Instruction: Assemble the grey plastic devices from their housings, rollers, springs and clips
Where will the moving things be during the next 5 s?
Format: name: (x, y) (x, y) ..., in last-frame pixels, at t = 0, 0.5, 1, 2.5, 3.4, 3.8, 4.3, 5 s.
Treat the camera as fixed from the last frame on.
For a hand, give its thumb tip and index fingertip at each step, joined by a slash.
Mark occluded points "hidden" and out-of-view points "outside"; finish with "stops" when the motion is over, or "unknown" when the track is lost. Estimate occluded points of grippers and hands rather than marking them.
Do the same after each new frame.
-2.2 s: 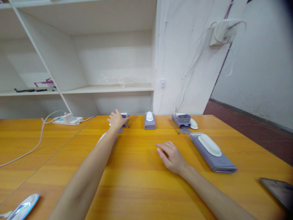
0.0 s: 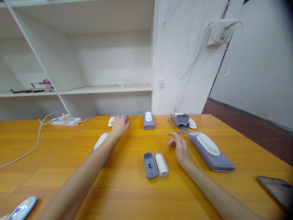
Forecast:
grey plastic housing: (125, 119) (122, 119) (143, 128) (146, 140) stops
grey plastic end cap: (150, 165) (150, 165) (150, 165) (141, 161) (143, 162) (141, 160) (139, 158) (139, 158)
clear plastic cap: (161, 166) (161, 166) (161, 166) (161, 165) (159, 161) (157, 163) (155, 165) (163, 159)
white roller: (161, 163) (161, 163) (161, 163) (161, 164) (159, 159) (157, 161) (155, 165) (150, 160)
left hand: (130, 122)/(125, 118) (125, 122)/(119, 118) (140, 137)/(135, 126) (143, 170)/(148, 153) (149, 172)/(151, 154) (151, 176)/(154, 157) (156, 176)/(153, 158) (150, 165)/(147, 156)
right hand: (177, 134)/(168, 134) (176, 134)/(167, 136) (175, 134)/(167, 136) (163, 174)/(157, 153) (160, 166)/(159, 144) (163, 162)/(152, 154) (160, 166)/(150, 156) (163, 161)/(157, 147)

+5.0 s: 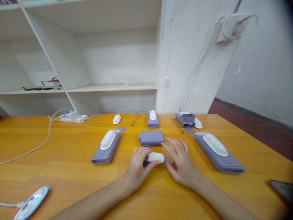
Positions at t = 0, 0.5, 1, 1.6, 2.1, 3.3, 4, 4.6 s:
clear plastic cap: (168, 158) (169, 170) stops
white roller: (156, 158) (167, 159) (176, 146) (167, 135) (166, 135) stops
left hand: (156, 162)/(153, 153) (163, 160)/(160, 151) (154, 146)/(154, 144) (152, 144)/(151, 129) stops
right hand: (169, 160)/(163, 145) (169, 162)/(161, 148) (175, 141)/(175, 138) (167, 131)/(169, 128) (165, 131)/(166, 129) (164, 133)/(163, 129) (161, 143)/(162, 130) (161, 143)/(161, 135)

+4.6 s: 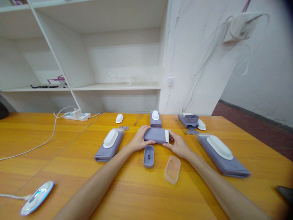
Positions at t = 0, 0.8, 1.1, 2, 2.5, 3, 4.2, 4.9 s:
grey plastic housing: (155, 136) (155, 135) (155, 134) (152, 133) (152, 131) (151, 129) (153, 133) (154, 133)
clear plastic cap: (173, 170) (173, 170) (173, 170) (173, 170) (173, 170) (173, 170) (169, 131) (168, 131)
white roller: (167, 136) (166, 136) (166, 136) (161, 133) (161, 129) (160, 124) (164, 129) (165, 131)
left hand: (155, 144)/(153, 127) (155, 145)/(153, 126) (156, 144)/(152, 126) (150, 140)/(149, 125) (151, 138)/(147, 124) (153, 138)/(146, 124) (155, 142)/(148, 126) (155, 143)/(148, 127)
right hand: (163, 144)/(164, 136) (161, 144)/(162, 133) (162, 142)/(167, 126) (173, 133)/(171, 126) (171, 137)/(169, 129) (169, 189)/(170, 152) (169, 134)/(177, 120) (167, 137)/(171, 125)

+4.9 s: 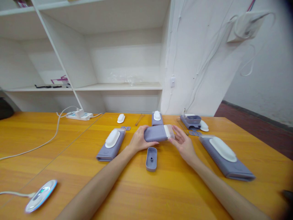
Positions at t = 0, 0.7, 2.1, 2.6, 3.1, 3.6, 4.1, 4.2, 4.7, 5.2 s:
grey plastic housing: (156, 134) (156, 134) (156, 134) (156, 134) (156, 137) (158, 140) (158, 140) (160, 139) (161, 142) (161, 143)
clear plastic cap: (170, 132) (169, 130) (169, 133) (168, 133) (168, 136) (169, 137) (172, 141) stops
white roller: (167, 131) (167, 130) (168, 133) (168, 133) (168, 135) (168, 136) (172, 140) (174, 140) (175, 140) hidden
left hand: (156, 144)/(150, 127) (157, 144)/(150, 127) (156, 145)/(152, 128) (156, 145)/(151, 130) (158, 145)/(152, 129) (158, 150)/(155, 133) (152, 130)/(151, 129) (151, 129)/(152, 131) (154, 132)/(151, 137) (138, 119)/(134, 117)
right hand: (170, 138)/(173, 126) (173, 138)/(173, 132) (169, 142)/(171, 128) (173, 152)/(171, 130) (171, 141)/(169, 133) (166, 147)/(163, 137) (168, 141)/(172, 130) (169, 139)/(173, 130) (171, 138)/(173, 133) (170, 140)/(170, 134)

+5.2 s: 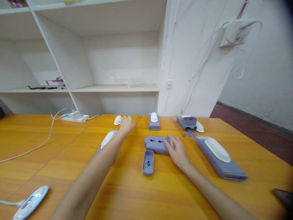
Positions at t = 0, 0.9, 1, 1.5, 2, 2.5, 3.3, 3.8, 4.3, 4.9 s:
white oval brush: (118, 120) (124, 115) (130, 113) (154, 137) (158, 139) (157, 137) (157, 140) (155, 140) stops
left hand: (135, 121)/(130, 118) (125, 117)/(122, 113) (131, 117)/(128, 112) (153, 142)/(154, 134) (157, 143)/(158, 135) (157, 141)/(158, 135) (158, 143)/(159, 137) (152, 148)/(150, 134) (157, 149)/(147, 133) (153, 151)/(148, 137)
right hand: (166, 141)/(166, 136) (167, 141)/(165, 137) (167, 141)/(165, 137) (167, 141)/(165, 136) (168, 142)/(165, 137) (169, 141)/(165, 137) (169, 141)/(165, 137) (165, 142)/(164, 136) (159, 151)/(161, 136) (160, 152)/(161, 136)

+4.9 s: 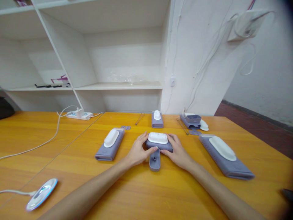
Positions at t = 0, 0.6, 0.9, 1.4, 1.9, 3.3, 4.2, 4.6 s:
grey plastic housing: (159, 144) (161, 143) (162, 141) (165, 139) (164, 140) (168, 136) stops
grey plastic end cap: (155, 159) (155, 159) (155, 157) (146, 142) (142, 138) (145, 141) stops
clear plastic cap: hidden (173, 143) (174, 142) (177, 141) (176, 142) hidden (182, 136) (182, 136)
white roller: hidden hidden hidden (177, 141) (176, 142) hidden (182, 135) (182, 135)
white oval brush: (158, 137) (160, 137) (161, 136) (165, 134) (165, 134) (168, 130) stops
thin metal spring: (140, 119) (140, 119) (140, 119) (140, 119) (140, 119) (137, 113) (169, 130) (176, 128)
small grey plastic clip: (126, 128) (126, 128) (126, 128) (126, 128) (126, 128) hidden (129, 127) (138, 131)
left hand: (156, 149)/(151, 135) (161, 157)/(153, 134) (165, 172)/(155, 144) (148, 147)/(145, 138) (144, 131)/(142, 134) (137, 113)/(135, 113) (130, 131)/(130, 129) (137, 133)/(137, 130)
right hand: (163, 149)/(164, 134) (164, 148)/(167, 131) (164, 146)/(169, 131) (166, 143)/(173, 132) (166, 144)/(172, 132) (175, 140)/(177, 129) (168, 144)/(169, 134) (170, 142)/(170, 136)

